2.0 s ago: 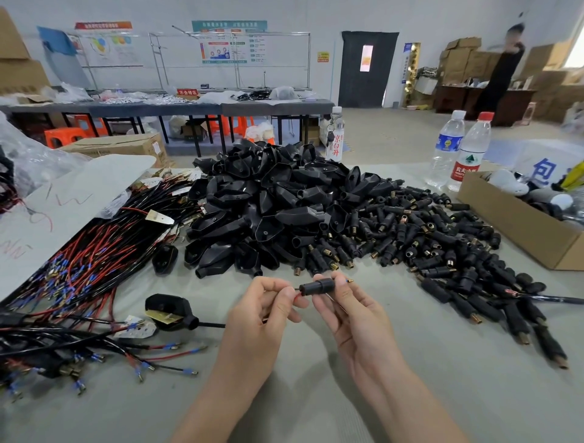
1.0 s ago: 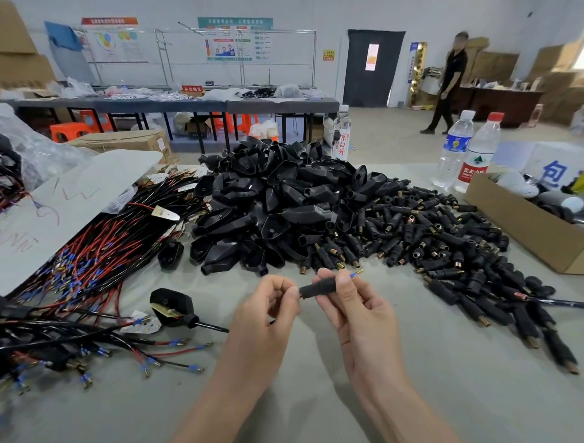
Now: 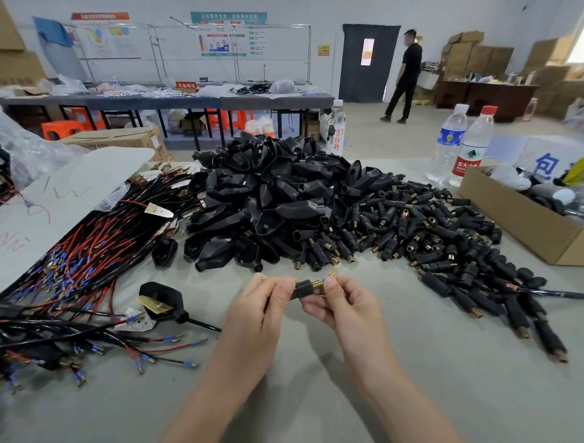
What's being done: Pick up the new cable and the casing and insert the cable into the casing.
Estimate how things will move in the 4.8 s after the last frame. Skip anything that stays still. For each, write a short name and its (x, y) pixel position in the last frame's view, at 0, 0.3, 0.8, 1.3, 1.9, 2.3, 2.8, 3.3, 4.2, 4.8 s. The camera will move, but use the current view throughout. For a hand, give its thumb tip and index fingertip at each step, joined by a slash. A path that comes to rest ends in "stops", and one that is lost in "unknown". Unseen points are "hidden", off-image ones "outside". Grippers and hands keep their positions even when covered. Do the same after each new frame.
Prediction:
black cylindrical stem with brass thread: (303, 289) (293, 287) (309, 290) (347, 283) (311, 286) (334, 279) (305, 291) (300, 292) (314, 287) (308, 286)
black plastic lamp casing: (162, 301) (162, 301) (162, 301) (199, 310) (198, 313) (205, 309) (207, 321) (232, 312) (273, 295) (264, 303)
red and black cable with LED board: (206, 325) (320, 277) (288, 294) (316, 300) (346, 275) (301, 292) (349, 270) (343, 278) (372, 273) (366, 267)
left hand: (284, 280)/(301, 285) (275, 278)/(287, 293) (300, 291)/(300, 292) (298, 308)/(297, 304) (293, 293)/(291, 296) (277, 300)/(278, 300) (286, 299)/(284, 295) (287, 299)/(287, 295) (283, 299)/(281, 274) (264, 279)/(273, 287)
right hand: (326, 277)/(311, 285) (341, 267)/(324, 275) (340, 268)/(322, 273) (393, 261)/(380, 266) (329, 280)/(319, 268) (354, 268)/(348, 264) (322, 279)/(316, 271) (365, 261)/(344, 267) (321, 280)/(314, 276) (313, 291)/(305, 270)

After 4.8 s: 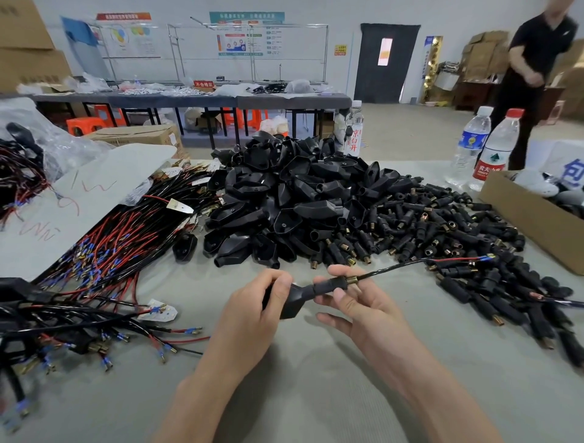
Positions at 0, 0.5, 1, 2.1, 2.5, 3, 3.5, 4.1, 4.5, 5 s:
black cylindrical stem with brass thread: (328, 286) (324, 292) (317, 296) (316, 274) (57, 289) outside hidden hidden hidden hidden
black plastic lamp casing: (287, 300) (286, 300) (294, 302) (267, 271) (13, 281) outside hidden hidden hidden hidden
red and black cable with LED board: (388, 269) (382, 275) (377, 285) (392, 281) (186, 290) (50, 329) hidden hidden hidden hidden
red and black cable with yellow-backed LED board: hidden hidden hidden hidden hidden hidden hidden (156, 236) (174, 58) (237, 302)
left hand: (285, 277)/(292, 285) (273, 273)/(286, 290) (281, 274)/(285, 291) (254, 283)/(277, 292) (76, 266)/(103, 289) outside (228, 285)/(232, 280) (157, 236)/(156, 242) (169, 60)/(190, 77) (203, 269)/(214, 281)
right hand: (333, 290)/(326, 269) (338, 284)/(314, 278) (329, 285)/(301, 282) (350, 268)/(334, 272) (153, 281)/(124, 304) (120, 309)/(85, 320) (327, 271)/(317, 263) (336, 265)/(326, 258) (344, 268)/(338, 253) (346, 266)/(331, 257)

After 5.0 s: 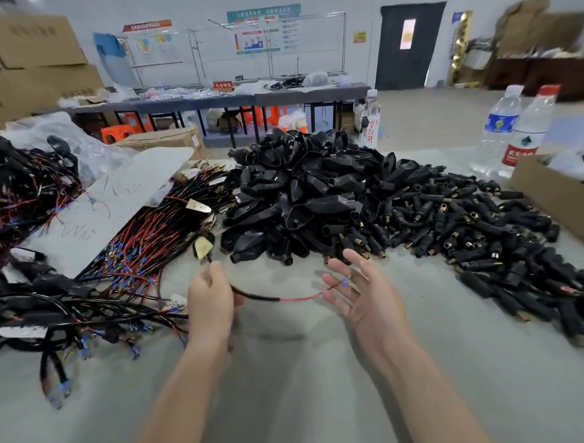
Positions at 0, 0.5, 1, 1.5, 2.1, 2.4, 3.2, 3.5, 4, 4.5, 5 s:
red and black cable with yellow-backed LED board: (251, 296) (242, 305) (224, 307) (229, 308) (242, 312) (241, 311) (234, 312) (229, 312) (224, 312) (223, 309) (283, 303)
black cylindrical stem with brass thread: hidden hidden (336, 230) (351, 262) (360, 263) (360, 262) (354, 266) (352, 267) (345, 268) (298, 288) (331, 279)
left hand: (218, 264)/(229, 276) (310, 296)/(318, 292) (286, 275)/(290, 287) (307, 283)/(305, 290) (317, 291)/(313, 304) (317, 294)/(312, 307) (303, 281)/(305, 290) (293, 274)/(297, 285) (284, 270)/(288, 282) (276, 263)/(284, 275) (281, 262)/(289, 294)
right hand: (355, 260)/(341, 252) (358, 260)/(347, 250) (333, 231)/(335, 218) (349, 266)/(344, 254) (358, 264)/(361, 252) (360, 264)/(363, 250) (353, 267)/(355, 249) (352, 268)/(350, 247) (344, 273)/(345, 248) (310, 284)/(298, 276) (345, 265)/(326, 262)

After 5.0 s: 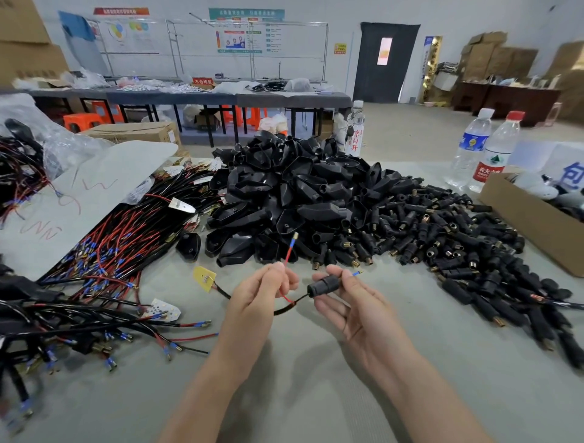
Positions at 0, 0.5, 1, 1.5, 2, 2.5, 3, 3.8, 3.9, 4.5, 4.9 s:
red and black cable with yellow-backed LED board: (281, 311) (270, 297) (269, 302) (275, 309) (273, 309) (240, 311) (272, 311) (285, 306) (283, 306) (294, 293) (307, 286)
black cylindrical stem with brass thread: (325, 285) (336, 280) (338, 279) (334, 280) (330, 281) (324, 280) (327, 280) (317, 288) (318, 287) (331, 281) (343, 277)
left hand: (280, 268)/(287, 301) (290, 287)/(315, 309) (295, 296)/(287, 317) (303, 294)/(308, 312) (308, 286)/(311, 298) (311, 285)/(304, 296) (302, 297)/(306, 296) (309, 293)/(309, 290) (305, 295)/(307, 289) (306, 291)/(305, 293) (298, 294)/(299, 292)
right hand: (339, 272)/(320, 268) (351, 270)/(333, 264) (352, 268)/(334, 263) (350, 266)/(331, 263) (347, 268)/(328, 263) (342, 270)/(322, 262) (343, 268)/(326, 260) (353, 263)/(332, 260) (359, 261)/(338, 258) (355, 267)/(336, 269) (365, 262)/(348, 265)

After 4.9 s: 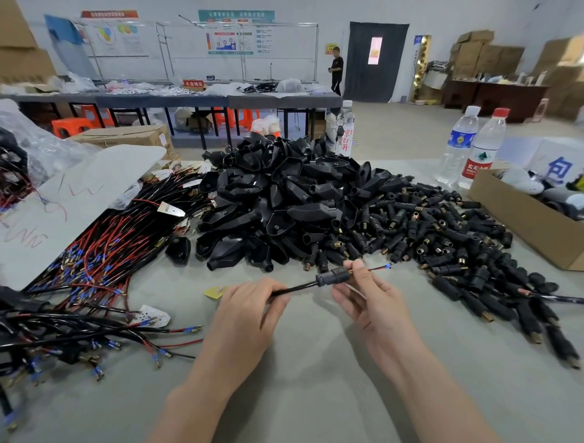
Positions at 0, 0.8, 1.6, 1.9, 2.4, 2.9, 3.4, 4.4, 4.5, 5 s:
red and black cable with yellow-backed LED board: (297, 288) (299, 294) (291, 296) (346, 271) (356, 265) (361, 265) (366, 262) (372, 266) (375, 266) (322, 259)
black cylindrical stem with brass thread: (333, 277) (321, 285) (315, 286) (318, 285) (317, 284) (315, 285) (315, 284) (332, 268) (342, 264) (358, 258)
left hand: (288, 296)/(289, 294) (291, 298)/(291, 297) (295, 300)/(294, 297) (295, 298)/(295, 298) (297, 297)/(297, 294) (298, 300)/(299, 298) (296, 297)/(298, 299) (281, 281)/(284, 277) (271, 274)/(273, 271) (231, 266)/(236, 266)
right hand: (354, 262)/(338, 265) (337, 266)/(320, 274) (331, 267)/(317, 274) (334, 266)/(319, 269) (334, 264)/(317, 266) (333, 265)/(316, 264) (332, 261)/(314, 262) (333, 269)/(324, 260) (347, 263)/(337, 254) (360, 257)/(354, 248)

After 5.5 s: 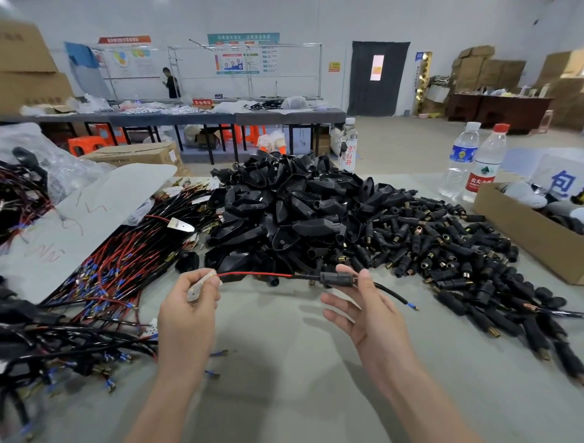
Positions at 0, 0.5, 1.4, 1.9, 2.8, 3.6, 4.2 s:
red and black cable with yellow-backed LED board: (306, 277) (46, 267) hidden hidden hidden hidden hidden
black cylindrical stem with brass thread: (339, 279) (91, 281) hidden hidden hidden hidden hidden
red and black cable with blue terminals: hidden hidden hidden (135, 218) (186, 307) (193, 273) (255, 279)
black plastic lamp casing: (235, 264) (235, 264) (235, 264) (235, 264) (223, 274) (312, 286) (345, 306)
left hand: (212, 275)/(217, 275) outside (119, 254)/(103, 253) (134, 217)/(133, 227) (192, 279)/(192, 296) (165, 262)/(178, 257) (249, 271)/(258, 270)
right hand: (362, 269)/(335, 267) (108, 279)/(82, 301) (271, 265)/(256, 253) (244, 257)/(240, 244) (214, 286)/(223, 258) (303, 283)/(306, 265) (351, 300)/(327, 296)

